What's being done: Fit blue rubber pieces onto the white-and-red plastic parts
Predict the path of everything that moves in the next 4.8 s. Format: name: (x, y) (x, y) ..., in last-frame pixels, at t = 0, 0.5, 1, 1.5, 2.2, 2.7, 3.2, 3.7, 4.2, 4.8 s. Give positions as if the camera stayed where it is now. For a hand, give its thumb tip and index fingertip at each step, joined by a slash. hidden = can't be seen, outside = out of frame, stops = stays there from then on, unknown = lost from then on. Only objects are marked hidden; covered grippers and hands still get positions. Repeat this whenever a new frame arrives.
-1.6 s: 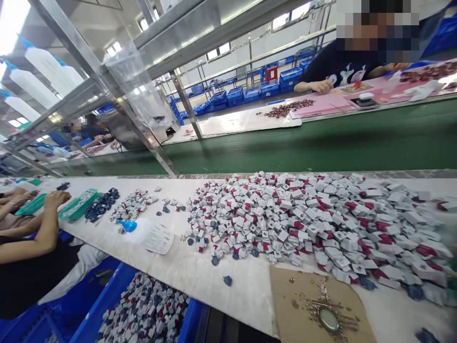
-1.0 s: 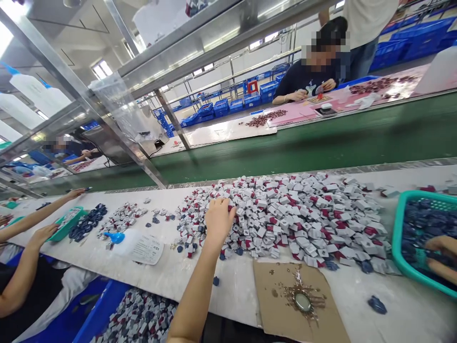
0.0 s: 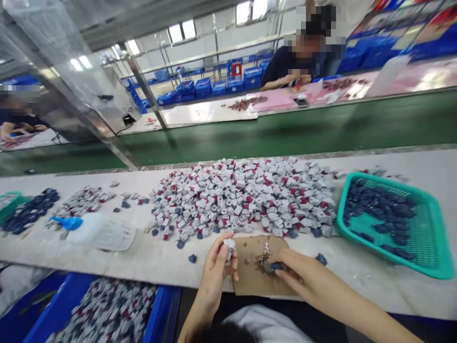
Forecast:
white-and-red plastic part: (229, 245) (237, 242) (239, 244) (241, 248) (245, 250) (249, 257) (256, 261) (264, 265) (254, 261) (269, 273)
blue rubber piece: (276, 266) (278, 277) (277, 261) (270, 260) (258, 251) (260, 257) (265, 265) (271, 275) (259, 270) (277, 285)
left hand: (231, 242)/(232, 234) (242, 245)/(245, 240) (243, 249)/(239, 240) (244, 255)/(236, 235) (252, 258)/(246, 242) (255, 266)/(247, 251) unknown
right hand: (280, 268)/(271, 269) (278, 278)/(272, 275) (276, 263)/(279, 266) (270, 262)/(268, 264) (259, 256)/(259, 256) (260, 260)/(263, 263) (260, 225)/(249, 227) (255, 209)/(241, 237) (262, 219)/(247, 235) (255, 228)/(245, 258)

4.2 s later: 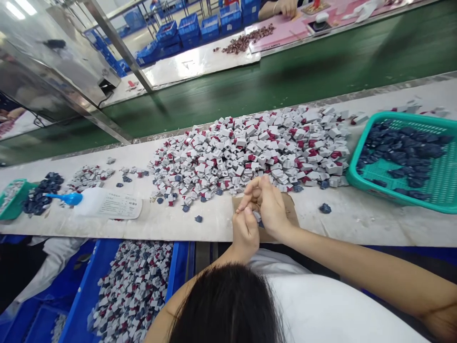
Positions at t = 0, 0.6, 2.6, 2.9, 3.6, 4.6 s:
white-and-red plastic part: (256, 216) (271, 226) hidden hidden hidden hidden
blue rubber piece: (261, 224) (279, 234) hidden hidden hidden hidden
white-and-red plastic part: hidden hidden (228, 175) (228, 184) (232, 197) (236, 201)
blue rubber piece: hidden hidden hidden hidden (329, 183) (273, 218)
left hand: (248, 208)/(263, 216) (262, 215)/(272, 227) (230, 175)/(220, 172) (233, 187)/(228, 179) (233, 197)/(236, 191) (237, 205)/(233, 199)
right hand: (264, 173)/(249, 193) (256, 185)/(247, 215) unknown

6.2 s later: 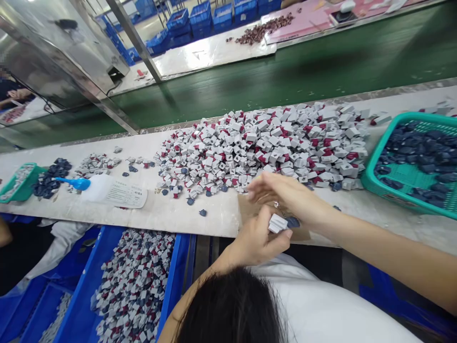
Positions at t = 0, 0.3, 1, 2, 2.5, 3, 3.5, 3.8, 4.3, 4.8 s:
white-and-red plastic part: (278, 224) (277, 220) (266, 218) (233, 204) (246, 217) (254, 220) (259, 223) (260, 225) (266, 220) (271, 219)
blue rubber piece: (293, 223) (290, 230) (276, 218) (281, 217) (280, 218) (270, 216) (268, 220) (271, 223) (281, 225) hidden
left hand: (288, 233)/(281, 222) (283, 219)/(284, 215) (268, 199)/(270, 212) (241, 205)/(234, 205) (260, 223)/(255, 215) (270, 226)/(264, 215) (272, 230)/(269, 221) (274, 232)/(273, 223) (275, 225)/(279, 221) (274, 217)/(281, 216)
right hand: (261, 170)/(253, 191) (259, 170)/(251, 198) (275, 161)/(259, 182) (284, 217)/(282, 217) (285, 221)/(284, 223) (279, 221)/(275, 218) (276, 225)/(281, 237) (274, 228)/(278, 236) (258, 175)/(251, 192) (273, 172)/(258, 207)

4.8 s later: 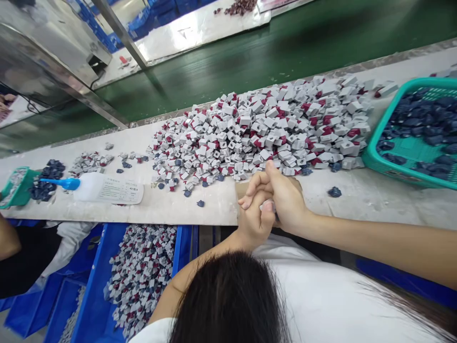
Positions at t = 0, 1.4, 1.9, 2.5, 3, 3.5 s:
white-and-red plastic part: (268, 206) hidden (300, 265) (271, 220) (256, 206) (263, 215)
blue rubber piece: hidden (296, 233) (289, 227) (282, 221) (264, 202) (273, 212)
right hand: (266, 156)/(252, 195) (268, 164)/(252, 198) (273, 190)/(261, 222) (275, 167)/(265, 187) (270, 205)/(257, 196) (267, 221)/(269, 218)

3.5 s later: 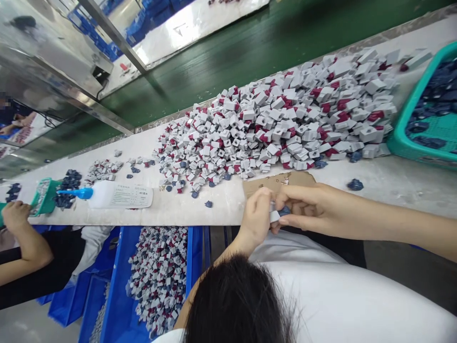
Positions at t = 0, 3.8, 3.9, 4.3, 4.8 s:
white-and-red plastic part: (273, 214) hidden (271, 231) (276, 229) (269, 217)
blue rubber piece: (284, 212) (277, 239) (280, 236) (287, 231) (280, 215)
right hand: (277, 222)/(280, 218) (274, 243)/(283, 245) (276, 243)/(284, 242) (286, 189)/(277, 201) (267, 183)/(261, 191)

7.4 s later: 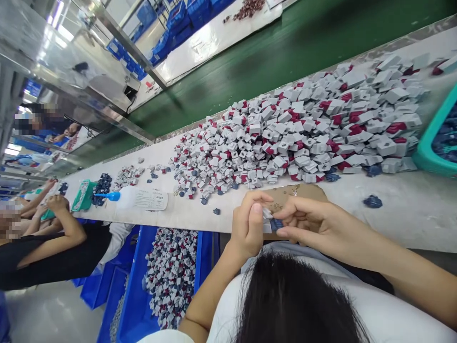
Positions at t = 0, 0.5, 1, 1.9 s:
white-and-red plastic part: (267, 219) (263, 209) (257, 207) (263, 223)
blue rubber piece: (276, 225) (270, 203) (260, 198) (273, 222)
left hand: (256, 205)/(270, 202) (260, 193)/(271, 208) (267, 202)/(268, 206) (277, 205)/(273, 233)
right hand: (277, 232)/(277, 225) (300, 199)/(290, 197) (309, 191)/(301, 194) (278, 227)/(273, 223)

